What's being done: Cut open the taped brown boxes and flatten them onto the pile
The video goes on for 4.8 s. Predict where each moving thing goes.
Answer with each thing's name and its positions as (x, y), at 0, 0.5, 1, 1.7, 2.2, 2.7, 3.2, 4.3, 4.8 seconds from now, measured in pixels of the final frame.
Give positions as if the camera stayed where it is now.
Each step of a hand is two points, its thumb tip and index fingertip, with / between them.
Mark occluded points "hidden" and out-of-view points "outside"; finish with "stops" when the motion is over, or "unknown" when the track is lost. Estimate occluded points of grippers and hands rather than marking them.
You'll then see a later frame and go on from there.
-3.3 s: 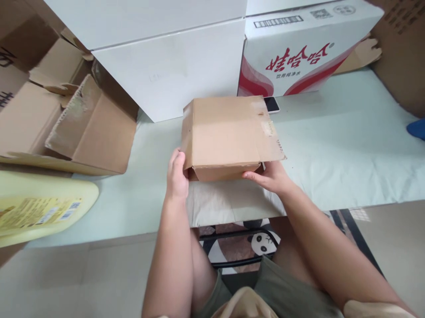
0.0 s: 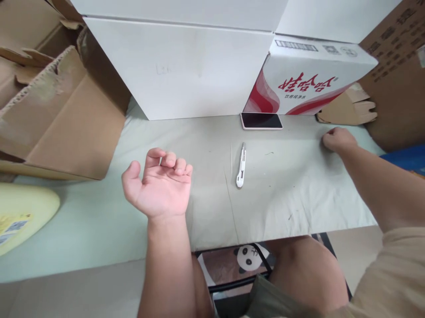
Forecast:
taped brown cardboard box: (56, 119) (56, 119) (56, 119) (201, 151) (221, 171) (217, 172) (217, 173) (192, 145) (232, 147)
left hand: (131, 152)/(157, 157) (123, 152)/(149, 160) (47, 205)/(82, 210) outside (144, 160)/(151, 148) (173, 156)/(180, 146) (173, 158)/(182, 149) (126, 158)/(132, 154) (209, 188)/(204, 206)
right hand: (322, 136)/(327, 135) (307, 127)/(308, 124) (171, 140)/(158, 124) (187, 185)/(208, 175) (254, 180)/(252, 168) (265, 193)/(257, 183) (262, 195)/(255, 187) (258, 194)/(239, 165) (296, 181)/(275, 162)

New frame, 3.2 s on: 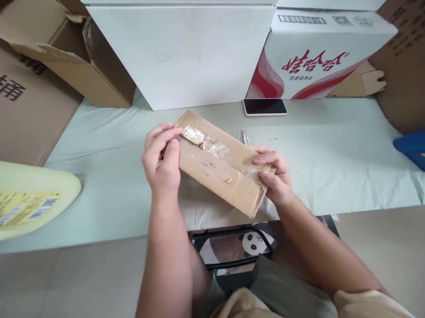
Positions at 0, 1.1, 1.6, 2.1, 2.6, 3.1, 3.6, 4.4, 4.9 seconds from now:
taped brown cardboard box: (220, 163) (196, 136) (235, 136) (206, 165) (211, 171) (212, 173) (219, 175) (218, 178) (223, 176)
white utility knife: (246, 139) (246, 139) (246, 139) (246, 139) (246, 139) (246, 139) (250, 149) (249, 166) (239, 168)
left hand: (175, 140)/(183, 132) (133, 143)/(138, 138) (210, 169)/(206, 187) (175, 143)/(162, 118) (185, 146)/(172, 125) (185, 144)/(172, 127) (190, 146)/(177, 128) (192, 144)/(184, 129) (193, 147)/(184, 130)
right hand: (260, 173)/(253, 167) (255, 173)/(238, 147) (292, 158)/(273, 142) (256, 177)/(247, 169) (256, 180)/(246, 174) (266, 162)/(252, 149) (251, 159)/(250, 157) (243, 181)/(232, 177) (242, 181)/(223, 160)

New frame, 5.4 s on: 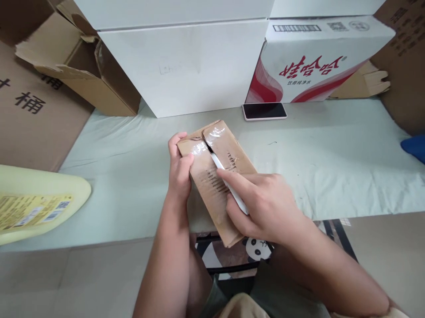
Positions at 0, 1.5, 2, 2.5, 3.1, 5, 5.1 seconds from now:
taped brown cardboard box: (219, 179) hidden (200, 172) (229, 142) (217, 135) (210, 152) (206, 137)
white utility knife: (228, 180) (253, 145) (249, 152) stops
right hand: (231, 192)/(218, 174) (249, 160)/(248, 170) (257, 187)/(238, 158) (240, 179)/(238, 171) (243, 171)/(244, 169) (280, 145)/(279, 147) (279, 144)/(284, 137)

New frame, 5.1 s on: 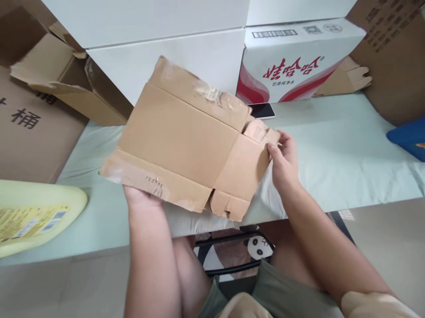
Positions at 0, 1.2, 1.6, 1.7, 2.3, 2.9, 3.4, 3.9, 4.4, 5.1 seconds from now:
taped brown cardboard box: (193, 141) (199, 157) (283, 89) (357, 70) (397, 39) (330, 85) (330, 85) (330, 85) hidden hidden
taped brown cardboard box: (74, 81) (74, 81) (74, 81) (74, 81) (74, 81) (74, 81) (74, 81) (45, 134) (179, 174) (202, 170)
right hand: (265, 143)/(271, 135) (242, 168)/(239, 164) (306, 162)/(311, 165) (334, 161)/(349, 165) (379, 90)/(385, 82) (317, 115)/(318, 115) (122, 151)/(117, 152) (92, 148)/(84, 148) (229, 170)/(245, 147) (245, 176)/(241, 169)

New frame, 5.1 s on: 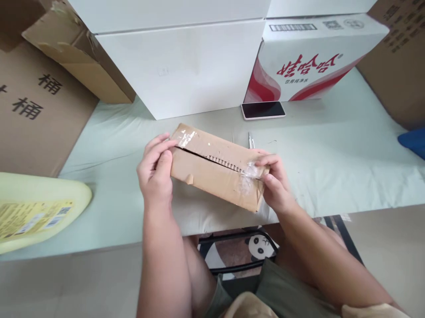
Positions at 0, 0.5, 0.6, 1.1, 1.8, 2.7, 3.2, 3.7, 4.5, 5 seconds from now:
taped brown cardboard box: (218, 168) (214, 174) (215, 174) (214, 173) (215, 174) (214, 176) (214, 182) (200, 141) (197, 116) (216, 153)
left hand: (170, 150)/(173, 141) (167, 150)/(171, 143) (167, 149)/(169, 140) (166, 148)/(169, 141) (168, 150)/(172, 142) (167, 151)/(169, 141) (166, 160)/(173, 148) (144, 155)/(151, 151) (176, 155)/(210, 171) (186, 150)/(184, 148)
right hand: (262, 175)/(255, 169) (262, 181)/(255, 166) (265, 181)/(254, 165) (253, 178)/(253, 172) (241, 185)/(259, 174) (250, 184)/(251, 179) (269, 184)/(252, 166) (258, 178)/(237, 157) (272, 185)/(254, 165) (272, 172)/(259, 165)

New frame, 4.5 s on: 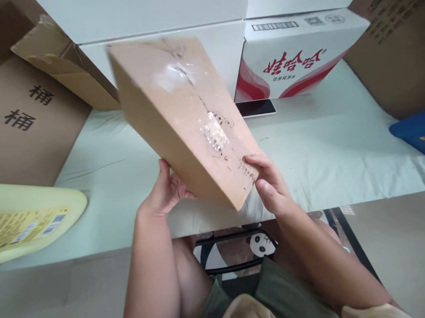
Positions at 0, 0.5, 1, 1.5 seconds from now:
taped brown cardboard box: (186, 119) (208, 155) (207, 181) (220, 188)
left hand: (163, 158)/(201, 172) (175, 153)/(175, 151) (173, 164)/(164, 148) (183, 167)/(176, 152)
right hand: (256, 183)/(239, 163) (257, 170)/(247, 163) (246, 163)/(244, 159) (248, 163)/(247, 164)

